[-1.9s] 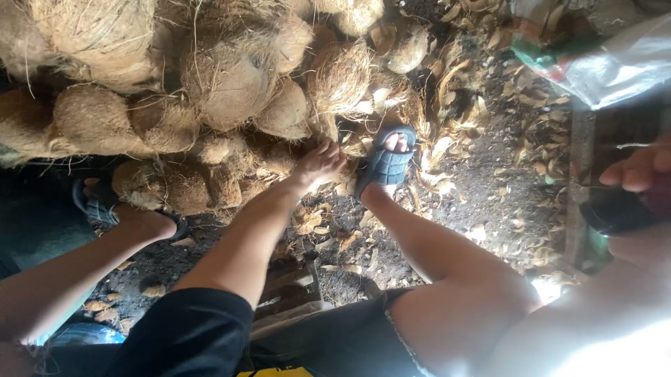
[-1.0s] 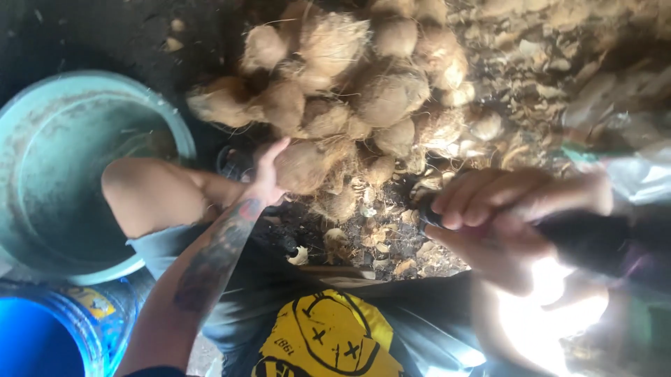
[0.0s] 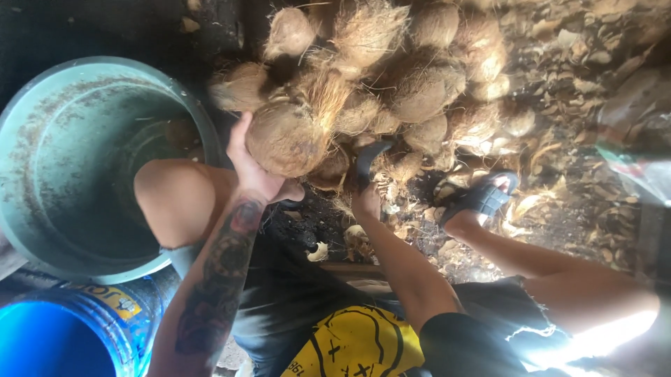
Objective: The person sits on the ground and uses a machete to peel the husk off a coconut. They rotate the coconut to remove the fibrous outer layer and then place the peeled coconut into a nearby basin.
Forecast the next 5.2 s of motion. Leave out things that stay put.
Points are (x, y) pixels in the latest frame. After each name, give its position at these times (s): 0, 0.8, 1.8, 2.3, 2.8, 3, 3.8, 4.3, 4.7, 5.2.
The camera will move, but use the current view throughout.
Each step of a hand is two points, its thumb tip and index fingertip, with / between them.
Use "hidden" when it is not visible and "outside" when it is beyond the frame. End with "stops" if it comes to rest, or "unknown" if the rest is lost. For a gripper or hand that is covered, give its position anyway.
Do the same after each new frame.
brown coconut: (287, 138) (346, 160) (366, 190) (394, 207) (371, 185) (380, 190) (371, 185) (378, 193) (368, 179) (374, 185)
curved machete with purple handle: (365, 168) (374, 226) stops
tuft of coconut husk fibre: (327, 96) (394, 142) (432, 183) (473, 169) hidden hidden hidden hidden hidden hidden
left hand: (249, 108)/(267, 102) (329, 132)/(332, 126) (334, 181)/(366, 170) (391, 224)/(404, 166) (370, 195)/(374, 152) (388, 212)/(387, 159) (375, 214)/(378, 153) (376, 232)/(383, 153) (375, 211)/(370, 147) (373, 221)/(372, 149)
right hand: (355, 194)/(367, 189) (392, 167)/(383, 173) (508, 150)/(466, 184) (523, 116)/(473, 144) (642, 150)/(629, 140) (385, 192)/(388, 169) (407, 170)/(405, 169) (404, 170)/(408, 168) (390, 179)/(389, 177) (405, 172)/(409, 170)

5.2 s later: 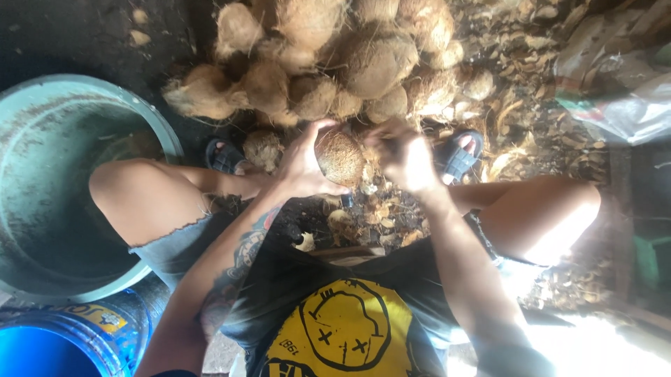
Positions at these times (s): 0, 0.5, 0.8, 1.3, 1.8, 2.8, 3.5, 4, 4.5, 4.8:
brown coconut: (339, 159) (345, 168) (347, 173) (293, 139) (298, 123) (303, 147) (307, 146) (313, 145) (315, 147) (308, 151)
curved machete with purple handle: (346, 200) (346, 200) (346, 200) (346, 200) (346, 200) (423, 155) (366, 221) (340, 178) (457, 273) (333, 195)
tuft of coconut husk fibre: hidden hidden (376, 146) (513, 119) (501, 149) hidden hidden hidden hidden hidden
left hand: (343, 195)/(331, 124) (338, 202)/(340, 126) (339, 207)/(346, 130) (271, 120)/(278, 110) (276, 102)/(300, 103) (284, 119)/(294, 128) (294, 122)/(297, 119) (297, 115)/(298, 120) (291, 115)/(315, 119) (296, 119)/(302, 130)
right hand: (364, 140)/(368, 139) (355, 146)/(355, 142) (382, 152)/(391, 151) (535, 141)/(550, 145) (430, 148)/(429, 150) (358, 206)/(357, 205) (341, 247)/(343, 249) (342, 233)/(342, 242) (341, 234)/(335, 236) (346, 245)/(342, 240)

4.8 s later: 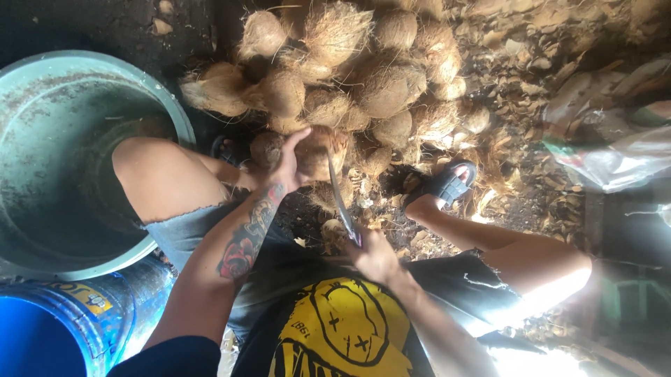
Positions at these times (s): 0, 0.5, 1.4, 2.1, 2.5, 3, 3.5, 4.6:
curved machete with purple handle: (339, 199) (346, 190) (412, 220) (425, 170) (467, 297) (448, 219) (398, 197) (371, 206)
left hand: (314, 123)/(314, 133) (317, 123)/(309, 136) (307, 118)/(307, 128) (309, 125)/(295, 134) (300, 121)/(304, 127) (313, 125)/(310, 132) (307, 120)/(299, 121) (321, 126)/(316, 125)
right hand: (347, 246)/(344, 241) (348, 241)/(350, 240) (359, 246)/(357, 252) (379, 220)/(376, 223) (363, 239)/(368, 236) (379, 224)/(385, 230) (374, 219)/(373, 221) (363, 232)/(359, 246)

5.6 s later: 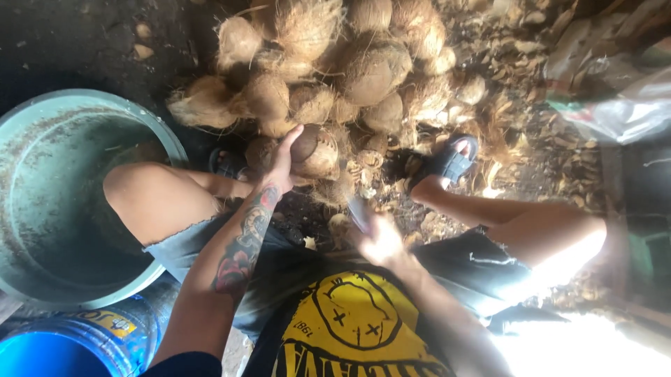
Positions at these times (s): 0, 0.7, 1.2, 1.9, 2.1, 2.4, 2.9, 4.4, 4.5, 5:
curved machete with purple handle: (355, 208) (357, 209) (345, 186) (357, 188) (346, 183) (372, 171) (381, 196) (419, 180) (486, 241) (415, 193)
left hand: (305, 123)/(298, 132) (305, 125)/(299, 131) (299, 127)/(292, 138) (304, 130)/(307, 131) (297, 122)/(298, 125) (282, 118)/(293, 117) (279, 126)/(301, 120) (301, 126)/(301, 124) (301, 132)/(298, 137) (296, 122)/(303, 126)
right hand: (355, 233)/(355, 234) (352, 232)/(355, 250) (351, 233)/(355, 227) (361, 231)/(361, 238) (358, 233)/(358, 226) (349, 215)/(355, 218) (373, 227)/(367, 237) (384, 211)/(376, 222) (397, 223)/(388, 228) (374, 233)/(376, 235)

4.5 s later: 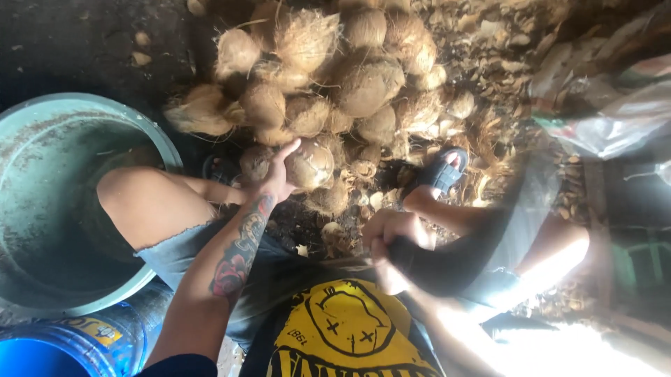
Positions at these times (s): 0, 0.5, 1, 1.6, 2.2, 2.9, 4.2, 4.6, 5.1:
brown coconut: (308, 164) (310, 155) (312, 160) (302, 147) (308, 156) (306, 161) (304, 154) (310, 143) (316, 164)
curved machete with purple handle: (477, 251) (409, 203) (377, 187) (369, 193) (376, 192) (405, 204) (472, 279) (395, 180) (369, 211)
left hand: (298, 143)/(294, 148) (293, 133)/(300, 138) (294, 142)/(306, 138) (278, 125)/(288, 121) (284, 132)/(294, 135) (288, 125)/(291, 132) (284, 125)/(293, 132) (275, 124)/(298, 121) (315, 147)/(307, 144)
right hand: (391, 234)/(382, 238) (369, 243)/(370, 245) (365, 219)/(360, 227) (358, 223)/(355, 235) (361, 222)/(358, 231) (364, 230)/(365, 232) (368, 249)/(376, 244) (370, 222)/(364, 224) (360, 231)/(357, 224)

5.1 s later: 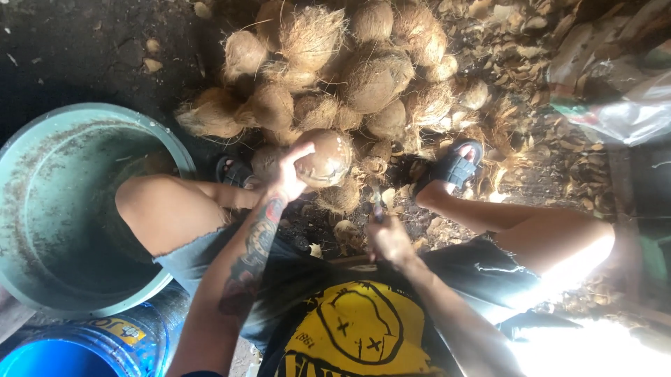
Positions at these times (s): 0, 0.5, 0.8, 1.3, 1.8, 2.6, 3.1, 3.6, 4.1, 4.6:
brown coconut: (322, 158) (317, 149) (320, 158) (306, 139) (318, 155) (321, 152) (321, 144) (315, 150) (318, 161) (312, 153)
curved machete with purple handle: (377, 204) (372, 217) (435, 190) (408, 161) (369, 200) (451, 204) (401, 173) (380, 185) (356, 200) (353, 195)
left hand: (320, 141)/(313, 138) (303, 125)/(300, 131) (313, 133)/(299, 138) (292, 120)/(300, 122) (294, 131)/(303, 134) (309, 131)/(308, 136) (303, 128)/(308, 129) (292, 123)/(306, 128) (313, 132)/(302, 145) (297, 123)/(291, 130)
right hand: (369, 225)/(366, 218) (353, 225)/(357, 224) (373, 212)/(372, 218) (371, 230)/(371, 231) (360, 216)/(354, 210) (385, 231)/(388, 218) (376, 207)/(374, 217) (370, 219)/(366, 223) (356, 233)/(354, 238) (364, 228)/(361, 234)

